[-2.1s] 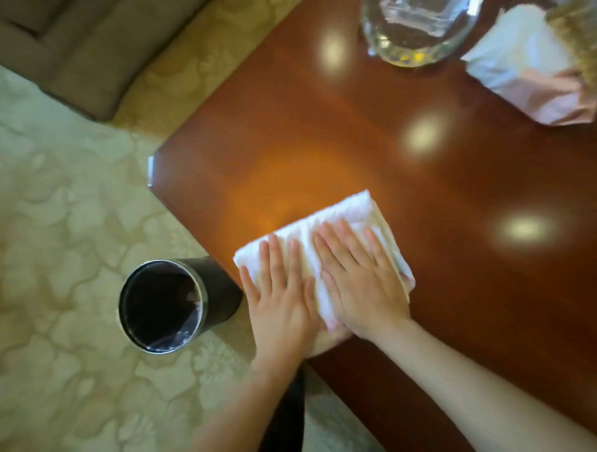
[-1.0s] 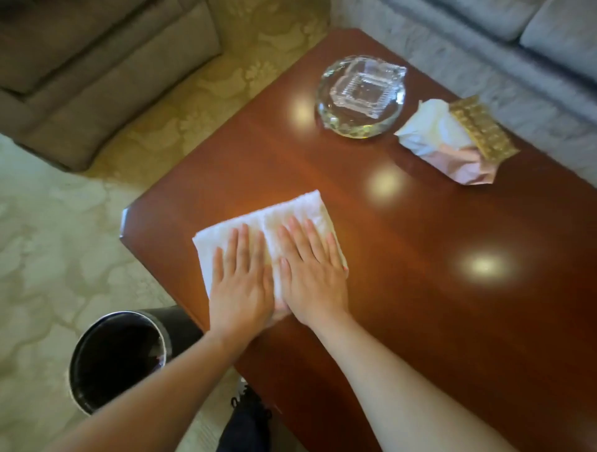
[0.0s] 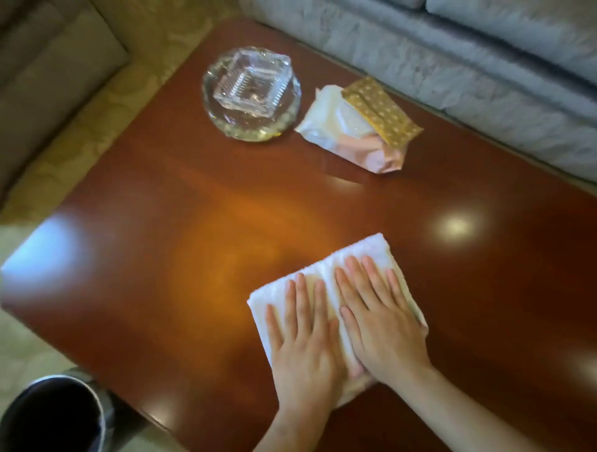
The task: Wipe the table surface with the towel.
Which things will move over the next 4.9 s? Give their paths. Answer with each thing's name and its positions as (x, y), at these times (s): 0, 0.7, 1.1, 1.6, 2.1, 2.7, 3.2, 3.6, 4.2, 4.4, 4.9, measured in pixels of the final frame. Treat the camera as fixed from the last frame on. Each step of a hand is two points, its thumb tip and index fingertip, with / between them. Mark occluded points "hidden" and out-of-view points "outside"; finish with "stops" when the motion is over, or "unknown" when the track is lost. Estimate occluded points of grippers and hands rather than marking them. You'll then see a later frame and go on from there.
folded white towel: (338, 317) (140, 190) (199, 224) (393, 324) (511, 224) outside outside outside outside outside outside
left hand: (332, 320)/(312, 285) (135, 197)/(120, 166) (219, 268)/(192, 211) (416, 331)/(392, 288) (524, 217)/(529, 188) outside outside outside outside outside outside
right hand: (349, 305)/(346, 266) (150, 183)/(149, 153) (219, 220)/(224, 192) (424, 328)/(437, 294) (554, 229)/(565, 203) outside outside outside outside outside outside

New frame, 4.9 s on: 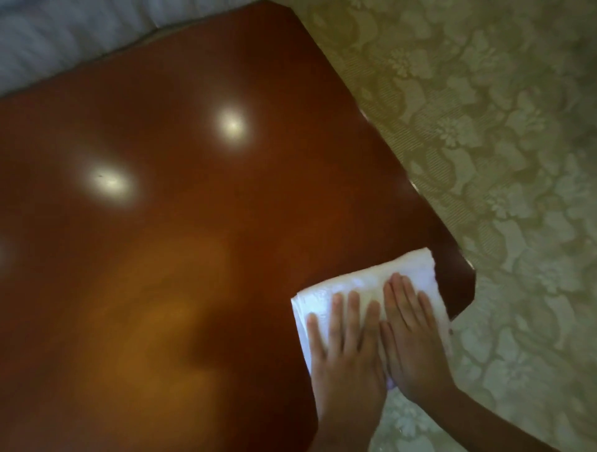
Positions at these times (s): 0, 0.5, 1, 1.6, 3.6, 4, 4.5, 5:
folded white towel: (373, 326) (263, 347) (98, 146) (226, 337) outside outside hidden hidden
left hand: (380, 361)/(362, 308) (218, 388)/(208, 345) (73, 139)/(49, 101) (188, 379)/(159, 336) outside outside unknown
right hand: (388, 319)/(392, 287) (238, 362)/(239, 313) (78, 139)/(86, 95) (184, 366)/(187, 318) outside unknown

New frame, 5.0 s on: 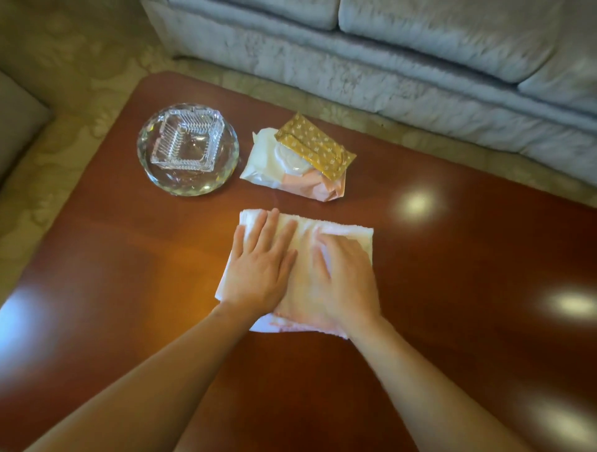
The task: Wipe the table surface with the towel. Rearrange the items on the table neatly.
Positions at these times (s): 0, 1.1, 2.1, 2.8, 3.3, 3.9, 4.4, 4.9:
folded white towel: hidden (295, 275) (295, 275) (295, 275) (295, 275) (295, 275) (295, 259) (300, 149)
round glass ashtray: (188, 150) (188, 150) (193, 154) (329, 175) (416, 214) (425, 219) stops
square glass ashtray: (188, 139) (188, 139) (194, 140) (340, 164) (431, 207) (441, 215) stops
pink and white wet wipes pack: (293, 169) (455, 245) (501, 279) stops
gold patterned packet: (315, 146) (475, 246) hidden hidden (562, 330) stops

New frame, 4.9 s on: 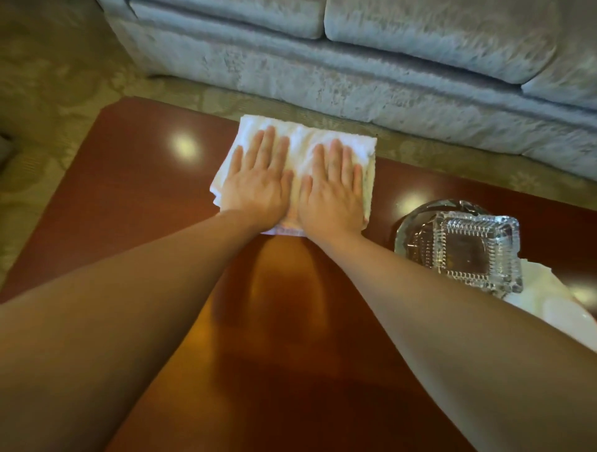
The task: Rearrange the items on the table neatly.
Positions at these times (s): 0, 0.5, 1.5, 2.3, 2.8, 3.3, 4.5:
folded white towel: (297, 177) (250, 281) (118, 172) (227, 332) (210, 178) (221, 210) outside
left hand: (286, 170)/(278, 138) (227, 291)/(215, 250) (95, 169)/(75, 138) (221, 347)/(208, 308) (197, 177)/(187, 143) (214, 215)/(205, 178) (301, 406)/(275, 392)
right hand: (310, 177)/(326, 147) (264, 293)/(273, 250) (124, 165)/(128, 129) (251, 351)/(266, 306) (222, 183)/(235, 150) (240, 218)/(250, 182) (384, 396)/(407, 390)

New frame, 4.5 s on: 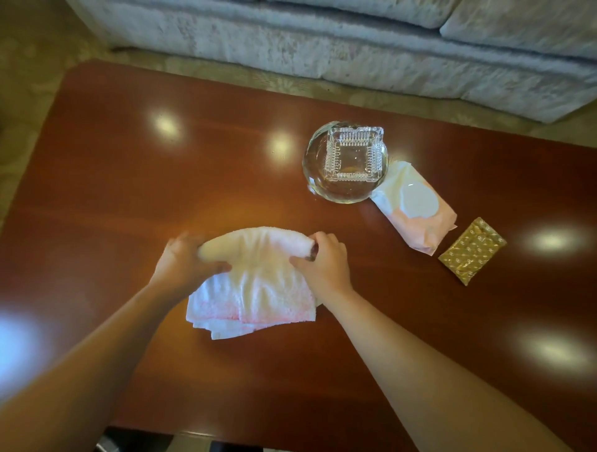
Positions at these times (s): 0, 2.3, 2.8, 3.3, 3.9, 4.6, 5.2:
folded white towel: (255, 280) outside stops
round glass ashtray: (345, 162) (345, 162) (345, 163) (343, 165) (203, 161) (61, 145) (106, 135)
square glass ashtray: (354, 154) (354, 154) (354, 153) (351, 156) (219, 156) (181, 131) (182, 140)
left hand: (231, 265)/(213, 257) (530, 323)/(524, 304) (323, 159)/(308, 153) (317, 154)/(307, 153) (173, 165)/(167, 165) (52, 154)/(43, 163) (80, 155)/(70, 160)
right hand: (291, 258)/(306, 252) (559, 304)/(575, 276) (361, 152)/(372, 137) (374, 145)/(383, 146) (235, 140)/(244, 143) (195, 123)/(201, 126) (221, 128)/(243, 134)

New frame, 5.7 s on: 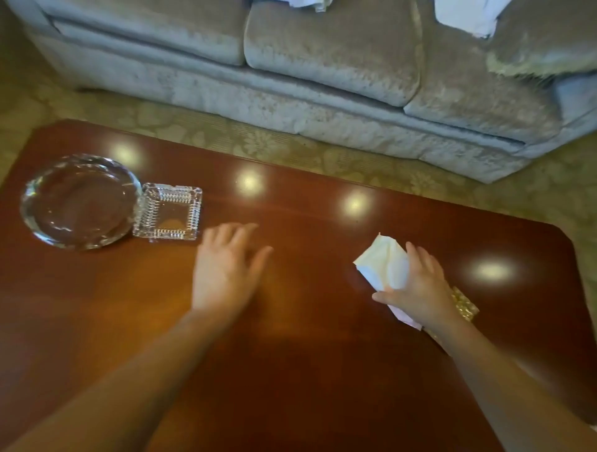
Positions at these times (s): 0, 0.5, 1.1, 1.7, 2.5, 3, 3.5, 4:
square glass ashtray: (168, 212) (168, 212) (168, 212) (168, 212) (212, 214) stops
pink and white wet wipes pack: (394, 278) (387, 270) (274, 274) (82, 285) (98, 289) (89, 289) stops
gold patterned packet: (461, 306) (461, 306) (461, 306) (461, 306) (461, 306) (456, 305) (439, 310) (372, 306)
left hand: (268, 249)/(252, 227) (399, 271)/(366, 247) (279, 282)/(242, 261) (48, 297)/(7, 285) (81, 298)/(53, 277) (250, 308)/(238, 283) (435, 336)/(423, 314) (381, 314)/(377, 311)
right hand: (370, 295)/(410, 245) (389, 312)/(420, 267) (288, 326)/(303, 270) (76, 333)/(91, 259) (224, 225)/(232, 229) (428, 307)/(440, 302) (431, 333)/(449, 338) (412, 340)/(411, 341)

